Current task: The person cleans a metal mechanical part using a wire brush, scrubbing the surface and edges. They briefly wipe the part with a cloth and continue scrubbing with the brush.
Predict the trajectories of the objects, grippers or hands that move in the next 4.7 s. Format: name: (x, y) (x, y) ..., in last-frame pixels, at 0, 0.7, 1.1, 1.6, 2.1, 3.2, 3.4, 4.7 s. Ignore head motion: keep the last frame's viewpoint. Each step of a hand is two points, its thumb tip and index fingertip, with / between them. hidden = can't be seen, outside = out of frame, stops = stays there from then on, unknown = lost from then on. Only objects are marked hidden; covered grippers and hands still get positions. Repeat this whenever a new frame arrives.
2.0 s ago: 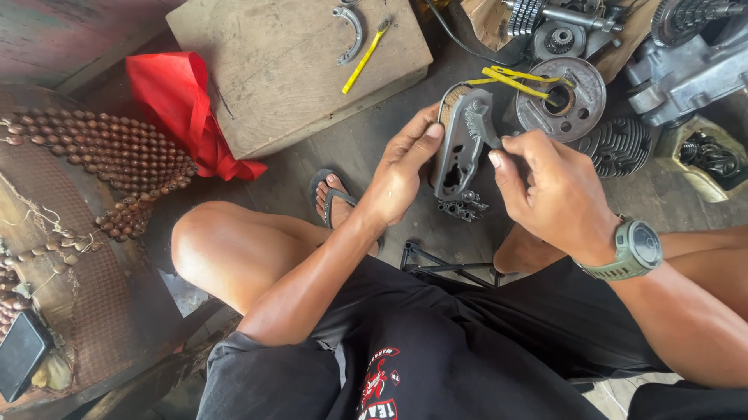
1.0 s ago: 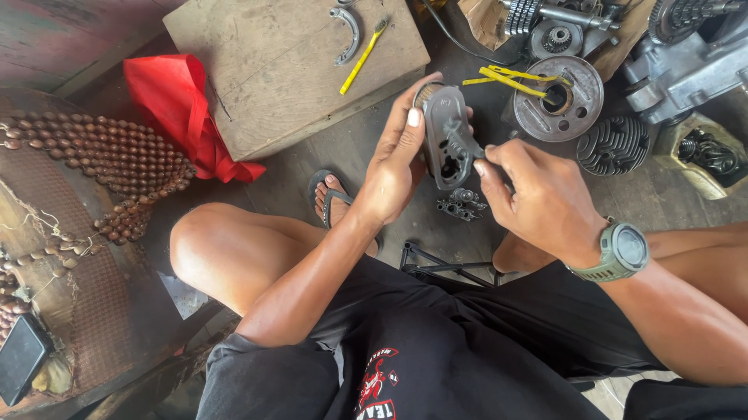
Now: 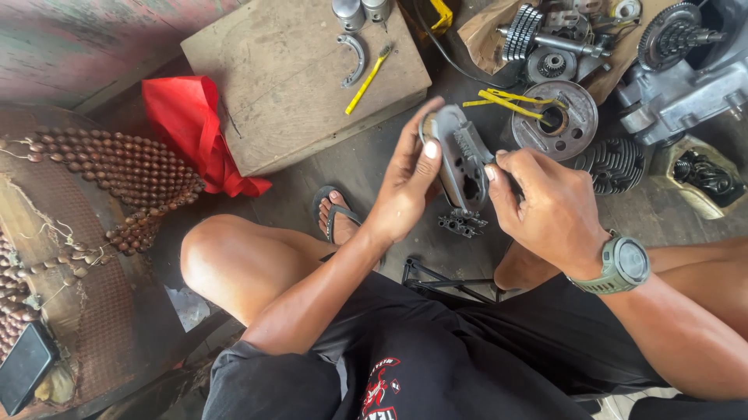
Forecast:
oval metal air filter: (459, 160) (458, 151) (451, 144) (450, 143) (462, 157) (464, 162) (459, 161) (456, 165)
small dark wire brush: (479, 152) (477, 128) (470, 126) (466, 127) (480, 130) (486, 128) (474, 142) (477, 138)
left hand: (426, 143)/(432, 103) (423, 121)/(424, 73) (431, 128)/(434, 84) (431, 130)/(443, 90) (442, 139)/(449, 95) (443, 143)/(461, 104) (440, 141)/(458, 103) (432, 135)/(460, 123)
right hand: (492, 168)/(499, 164) (488, 148)/(487, 141) (493, 152)/(492, 149) (491, 153)/(493, 153) (498, 150)/(500, 149) (497, 154)/(502, 149) (491, 161)/(496, 159) (488, 162)/(495, 168)

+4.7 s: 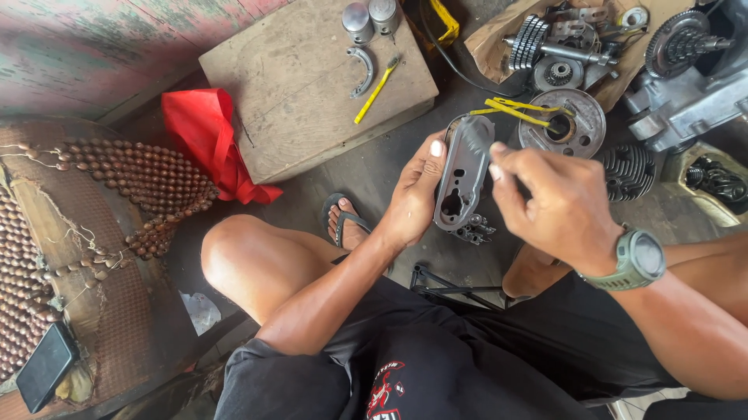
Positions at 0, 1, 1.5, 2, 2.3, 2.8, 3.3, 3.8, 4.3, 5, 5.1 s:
small dark wire brush: (483, 146) (481, 150) (458, 176) (472, 156) (458, 173) (476, 153) (446, 191) (476, 151) (442, 199) (448, 200) (448, 201)
left hand: (439, 144)/(466, 131) (437, 141)/(468, 136) (435, 134)/(463, 124) (441, 138)/(470, 140) (444, 142)/(472, 142) (447, 146)/(473, 148) (445, 141)/(471, 147) (437, 149)/(466, 147) (442, 150)/(477, 145) (445, 148)/(473, 150) (445, 147)/(472, 152)
right hand: (494, 170)/(501, 176) (493, 170)/(505, 187) (476, 186)/(488, 202) (486, 176)/(494, 188) (479, 186)/(491, 198) (486, 175)/(502, 192) (469, 201)/(477, 204) (485, 174)/(509, 198) (466, 209)/(469, 212) (464, 212)/(465, 214) (461, 212)/(471, 221)

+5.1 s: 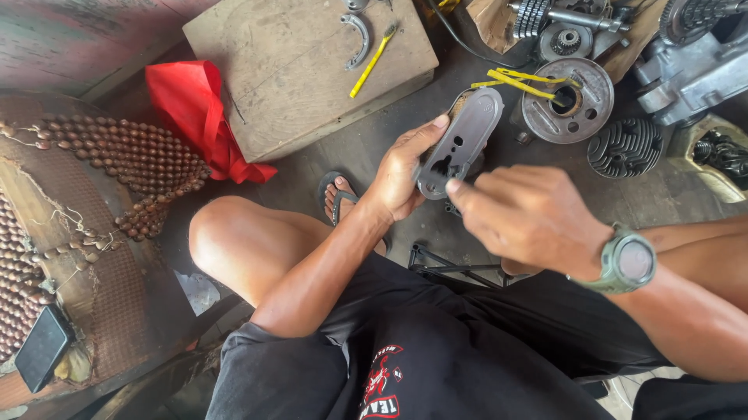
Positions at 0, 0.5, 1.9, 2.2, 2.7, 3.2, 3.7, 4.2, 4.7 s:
oval metal air filter: (459, 142) (455, 138) (438, 123) (435, 120) (437, 121) (441, 122) (446, 123) stops
small dark wire brush: (448, 177) (449, 163) (432, 188) (435, 184) (450, 170) (462, 159) (460, 166) (450, 178) (459, 167)
left hand: (445, 119)/(474, 125) (438, 113)/(456, 134) (411, 100)/(445, 98) (407, 99)/(444, 89) (410, 101)/(443, 86) (415, 102)/(443, 85) (420, 100)/(452, 86) stops
right hand: (461, 189)/(472, 199) (465, 184)/(466, 183) (462, 199)/(458, 195) (461, 198)/(465, 197) (471, 191)/(470, 187) (479, 180)/(486, 184) (485, 181)/(481, 179) (475, 188)/(479, 191) (481, 186)/(481, 185)

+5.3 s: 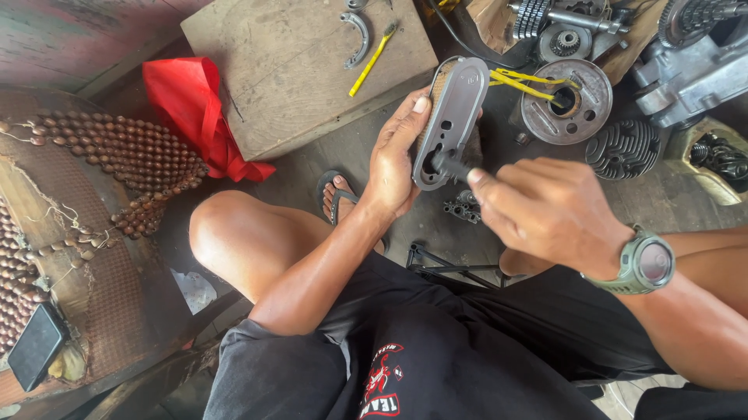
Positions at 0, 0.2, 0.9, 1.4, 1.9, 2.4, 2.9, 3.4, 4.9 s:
small dark wire brush: (458, 170) (463, 163) (450, 178) (452, 178) (454, 174) (457, 173) (468, 161) (477, 149) (483, 146)
right hand: (481, 188)/(480, 186) (484, 179)/(487, 184) (475, 189)/(479, 191) (479, 189)/(476, 189) (481, 185)/(485, 192) (486, 179)/(487, 185) (492, 177)/(498, 186) (502, 167)/(499, 170) (506, 158)/(518, 176)

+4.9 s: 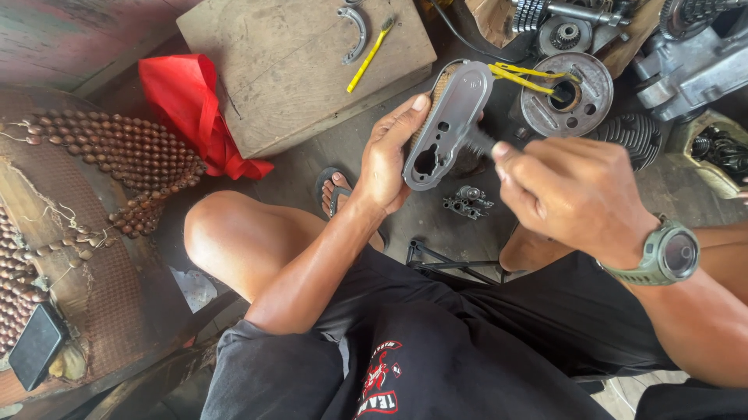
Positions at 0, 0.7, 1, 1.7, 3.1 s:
small dark wire brush: (482, 141) (486, 133) (484, 141) (492, 128) (499, 123)
left hand: (425, 102)/(455, 95) (426, 100)/(437, 125) (429, 104)/(446, 124) (430, 105)/(442, 128) (432, 110)/(440, 133)
right hand: (505, 153)/(516, 171) (504, 151)/(523, 174) (497, 163)/(522, 186) (508, 146)/(526, 174) (514, 144)/(538, 172)

